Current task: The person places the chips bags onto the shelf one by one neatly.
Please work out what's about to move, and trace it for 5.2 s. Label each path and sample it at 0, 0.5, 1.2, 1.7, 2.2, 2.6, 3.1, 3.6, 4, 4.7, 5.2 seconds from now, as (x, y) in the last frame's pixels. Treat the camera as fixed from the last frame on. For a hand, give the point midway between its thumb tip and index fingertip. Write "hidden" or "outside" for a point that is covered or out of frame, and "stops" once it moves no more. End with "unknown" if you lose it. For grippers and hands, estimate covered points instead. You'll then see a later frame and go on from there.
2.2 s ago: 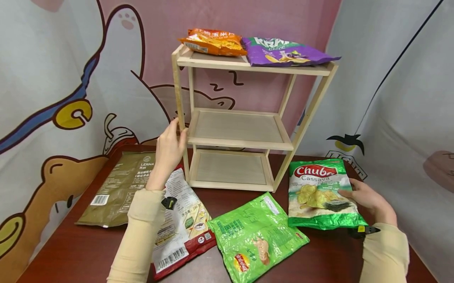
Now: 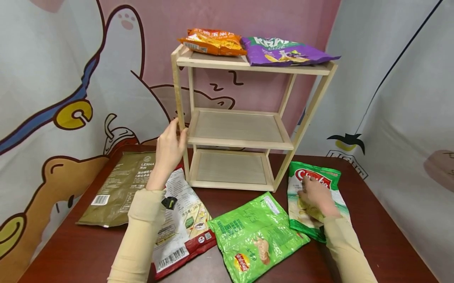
green and white Chuba cassava chips bag: (316, 202) (313, 201) (313, 197) (337, 185) (354, 170) (351, 159) (291, 153) (253, 145) (236, 144) (226, 142) (223, 142)
right hand: (307, 188) (334, 189) (339, 180) (368, 168) (391, 167) (391, 165) (321, 145) (278, 125) (260, 118) (250, 112) (248, 111)

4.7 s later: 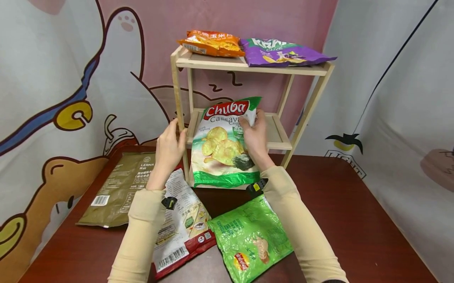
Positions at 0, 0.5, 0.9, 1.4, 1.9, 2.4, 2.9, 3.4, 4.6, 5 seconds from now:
green and white Chuba cassava chips bag: (225, 142) (222, 142) (223, 144) (223, 140) (221, 130) (220, 134) stops
green Lay's chips bag: (255, 237) (255, 237) (255, 237) (255, 237) (255, 237) (255, 237) (255, 237) (255, 237) (259, 233) (277, 220)
right hand: (249, 113) (247, 112) (236, 129) (219, 160) (218, 148) (215, 155) (212, 177) (230, 199) (253, 213) (272, 201)

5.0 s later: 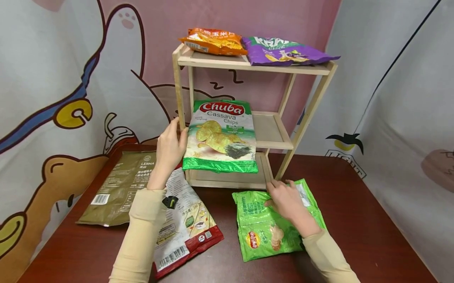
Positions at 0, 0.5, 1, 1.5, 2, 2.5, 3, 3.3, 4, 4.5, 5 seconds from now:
green Lay's chips bag: (278, 220) (300, 198) (290, 205) (297, 202) (278, 209) (277, 219) (277, 218) (277, 219) (275, 227) (273, 231) (276, 225)
right hand: (273, 200) (297, 179) (290, 190) (301, 188) (282, 217) (261, 234) (266, 241) (278, 230) (278, 208) (276, 213) (278, 210)

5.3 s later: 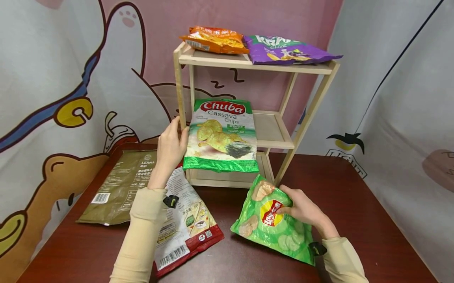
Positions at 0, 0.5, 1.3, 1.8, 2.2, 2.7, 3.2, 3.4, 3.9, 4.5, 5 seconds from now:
green Lay's chips bag: (275, 219) (277, 210) (277, 183) (283, 161) (275, 141) (256, 128) (252, 130) (254, 129) (253, 129) (251, 132) (259, 129)
right hand: (282, 207) (290, 198) (295, 173) (298, 150) (292, 131) (281, 118) (280, 114) (283, 113) (268, 125) (248, 149) (257, 146)

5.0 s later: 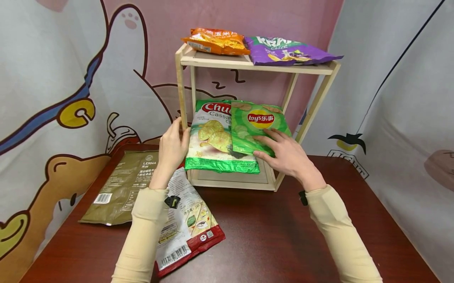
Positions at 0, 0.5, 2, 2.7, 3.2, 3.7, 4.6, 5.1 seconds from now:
light blue and brown cassava chips bag: (126, 187) (126, 187) (126, 187) (127, 187) (127, 187) (122, 180) (125, 173) (133, 174)
left hand: (191, 122) (191, 122) (192, 125) (164, 174) (153, 179) (132, 167) (118, 160) (124, 161)
right hand: (259, 146) (266, 142) (308, 118) stops

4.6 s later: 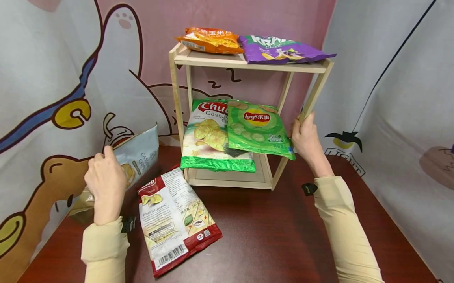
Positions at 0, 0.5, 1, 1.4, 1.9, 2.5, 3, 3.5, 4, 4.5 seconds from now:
light blue and brown cassava chips bag: (121, 173) (129, 174) (132, 180) (131, 180) (126, 192) (129, 198) (133, 198) (134, 198) (137, 198) (138, 197)
left hand: (113, 159) (120, 161) (117, 165) (118, 160) (120, 173) (165, 189) (162, 182) (151, 176) (134, 178) (137, 169)

